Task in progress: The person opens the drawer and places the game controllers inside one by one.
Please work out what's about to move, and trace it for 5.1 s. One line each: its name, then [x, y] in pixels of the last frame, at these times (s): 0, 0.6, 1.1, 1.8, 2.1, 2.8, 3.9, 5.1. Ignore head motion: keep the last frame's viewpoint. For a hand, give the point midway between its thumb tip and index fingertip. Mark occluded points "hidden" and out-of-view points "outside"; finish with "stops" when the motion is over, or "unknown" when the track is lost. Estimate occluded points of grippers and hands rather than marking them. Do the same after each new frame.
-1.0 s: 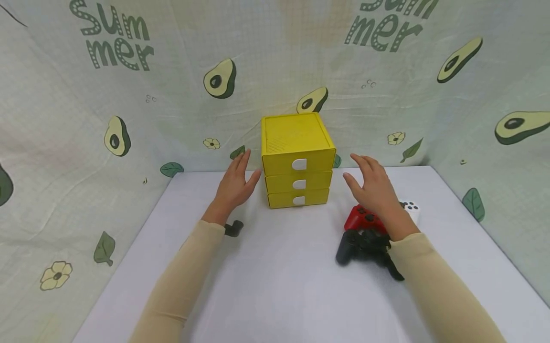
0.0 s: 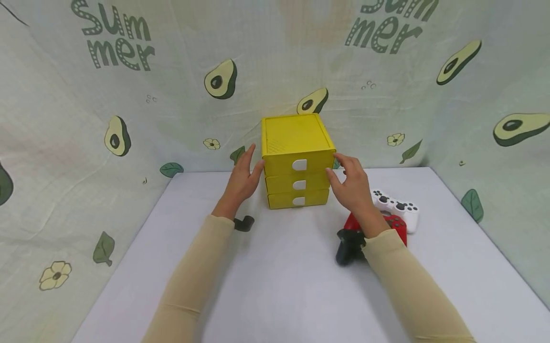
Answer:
yellow drawer with white tab: [298, 164] [298, 164] [298, 164] [298, 164] [298, 164] [298, 167] [301, 174] [304, 182]
left hand: [259, 152] [262, 148] [263, 142] [267, 142] stops
right hand: [333, 161] [320, 163] [311, 162] [304, 161] [304, 161] [305, 163] [310, 176] [313, 190]

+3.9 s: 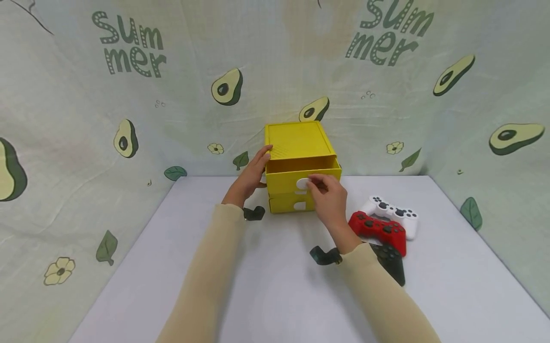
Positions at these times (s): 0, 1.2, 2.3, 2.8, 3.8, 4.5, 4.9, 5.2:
black game controller: [385, 255] [385, 255] [385, 255] [385, 255] [385, 255] [358, 251] [359, 256] [360, 250]
right hand: [311, 179] [313, 192] [328, 214] [341, 231] [353, 250] [360, 258] [361, 260] [362, 255]

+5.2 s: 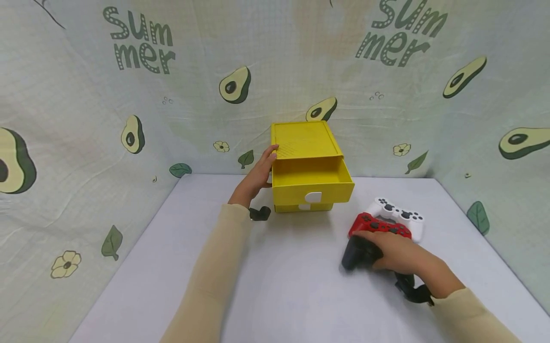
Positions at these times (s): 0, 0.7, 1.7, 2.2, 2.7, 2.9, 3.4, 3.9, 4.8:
black game controller: [369, 252] [377, 237] [388, 204] [380, 188] [370, 173] [365, 168] [351, 156] [340, 149] [317, 148]
right hand: [369, 256] [376, 242] [386, 205] [378, 188] [366, 171] [362, 166] [348, 154] [338, 145] [316, 145]

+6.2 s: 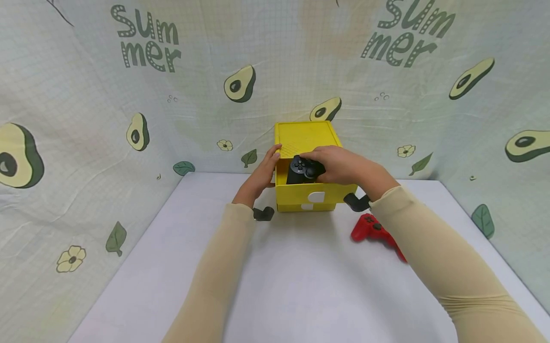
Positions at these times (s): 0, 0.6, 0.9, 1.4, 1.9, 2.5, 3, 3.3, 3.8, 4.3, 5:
right hand: [310, 170] [311, 175] [310, 177] [309, 178] [311, 176] [319, 172] [328, 172] [332, 175] [333, 185] [328, 194] [323, 194]

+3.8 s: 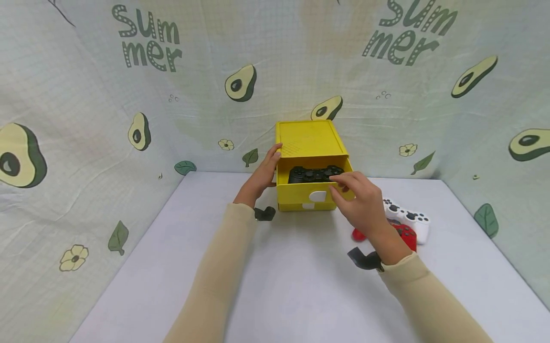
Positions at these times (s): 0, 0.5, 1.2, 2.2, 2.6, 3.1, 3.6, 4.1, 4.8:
yellow drawer with white tab: [316, 188] [316, 188] [316, 187] [313, 179] [311, 175] [311, 171] stops
right hand: [333, 184] [329, 193] [324, 194] [321, 180] [320, 174] [319, 168] stops

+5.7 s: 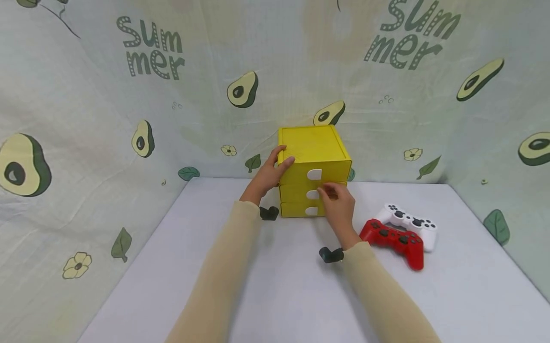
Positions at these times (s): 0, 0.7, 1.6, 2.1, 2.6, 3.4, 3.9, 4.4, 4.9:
yellow drawer with white tab: [313, 193] [311, 195] [312, 195] [313, 199] [314, 202] [313, 207] [314, 211] stops
right hand: [324, 187] [319, 191] [319, 193] [320, 197] [322, 203] [323, 212] [324, 218] [324, 223] [328, 224]

